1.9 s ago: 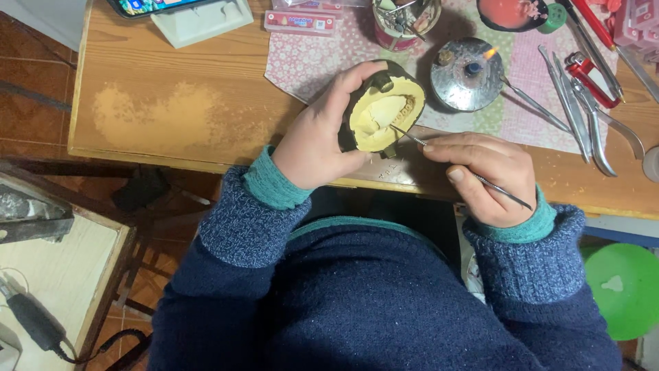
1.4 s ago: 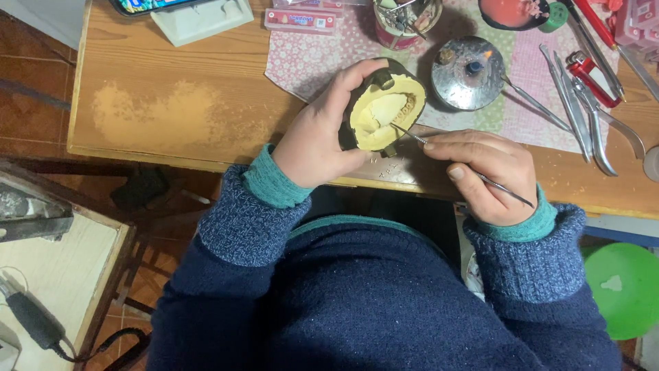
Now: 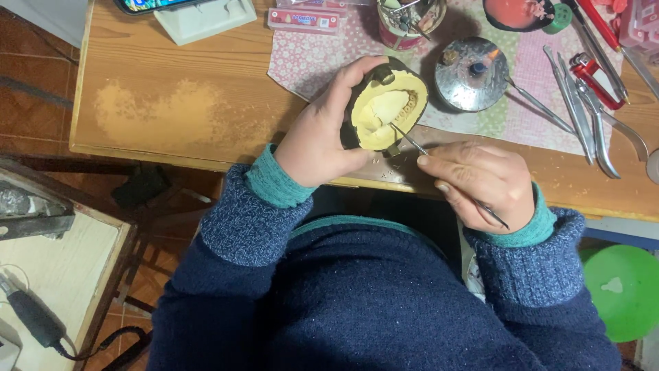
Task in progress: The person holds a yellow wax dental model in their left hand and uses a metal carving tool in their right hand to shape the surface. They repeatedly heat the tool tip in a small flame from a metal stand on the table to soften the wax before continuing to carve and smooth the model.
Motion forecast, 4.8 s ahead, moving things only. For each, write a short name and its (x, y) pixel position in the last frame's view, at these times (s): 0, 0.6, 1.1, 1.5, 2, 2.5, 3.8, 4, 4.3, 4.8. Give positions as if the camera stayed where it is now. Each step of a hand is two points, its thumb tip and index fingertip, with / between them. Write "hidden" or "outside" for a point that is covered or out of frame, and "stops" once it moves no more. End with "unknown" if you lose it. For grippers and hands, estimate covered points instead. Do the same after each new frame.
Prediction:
metal carving tool: (449, 174) (460, 177) (460, 172) (460, 171) (460, 174) (483, 174) (480, 186) (534, 167) (558, 97) (563, 103)
left hand: (374, 151)/(379, 58) (372, 151)/(380, 61) (376, 152)/(382, 64) (379, 152)/(383, 65) (376, 151)/(382, 64) (375, 151)/(383, 64) (374, 147)/(364, 53) stops
right hand: (439, 178)/(426, 160) (450, 178)/(437, 162) (450, 172)/(437, 154) (449, 173)/(435, 155) (450, 174)/(437, 160) (469, 172)/(456, 160) (476, 182)/(458, 175) (542, 153)/(509, 156) (590, 99)/(557, 96) (601, 104)/(560, 108)

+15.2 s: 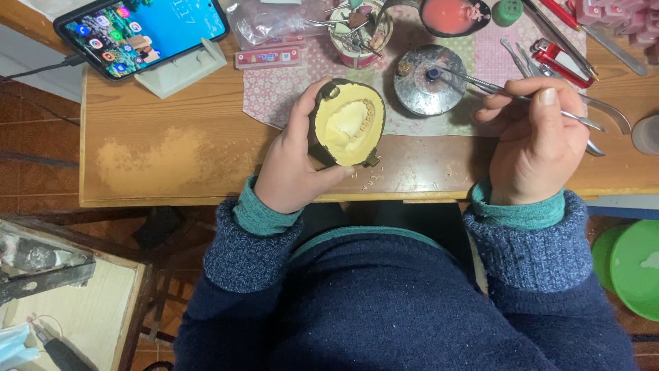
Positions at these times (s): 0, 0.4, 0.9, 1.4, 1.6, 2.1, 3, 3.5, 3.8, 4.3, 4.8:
metal carving tool: (518, 97) (493, 147) (423, 170) (407, 183) (408, 177) (404, 164) (394, 165) (413, 149) (420, 153) (419, 165) (459, 169)
left hand: (350, 168)/(323, 80) (347, 168)/(321, 80) (344, 165)/(319, 79) (350, 166)/(311, 77) (349, 165)/(310, 77) (349, 167)/(310, 78) (349, 169)/(309, 77) (350, 170)/(309, 79) (349, 169)/(308, 80) (347, 167)/(317, 82) (346, 171)/(319, 87)
right hand: (549, 96)/(519, 100) (510, 136)/(479, 138) (430, 175)/(419, 169) (403, 180)/(402, 179) (397, 173)/(405, 175) (371, 154)/(390, 163) (379, 158)/(363, 154) (388, 137)/(381, 145) (391, 140)/(392, 145) (411, 170)/(391, 159) (449, 168)/(433, 170)

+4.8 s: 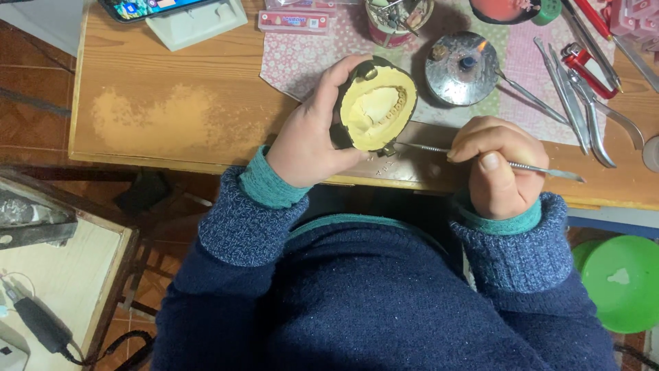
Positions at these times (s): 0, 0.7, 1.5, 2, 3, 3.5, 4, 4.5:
yellow dental model in dark flask: (376, 106) (375, 107) (335, 81) (284, 57) (34, 352) (146, 250) (254, 109) (293, 77)
metal carving tool: (489, 161) (460, 193) hidden hidden (618, 151) (618, 151) hidden hidden
small green cap: (547, 10) (547, 10) (547, 10) (547, 10) (547, 10) (547, 10) (538, 7) (573, 9)
left hand: (368, 152)/(358, 56) (368, 150)/(358, 60) (352, 136)/(295, 37) (321, 119)/(228, 39) outside (215, 296)/(50, 240) (293, 166)/(192, 77) (324, 131)/(247, 42)
right hand: (486, 157)/(461, 160) (453, 189)/(441, 181) (632, 169)/(612, 150) (610, 135)/(618, 133) (272, 193)/(312, 128) (371, 233)/(362, 212) (554, 21)/(542, 5) (578, 13)/(600, 8)

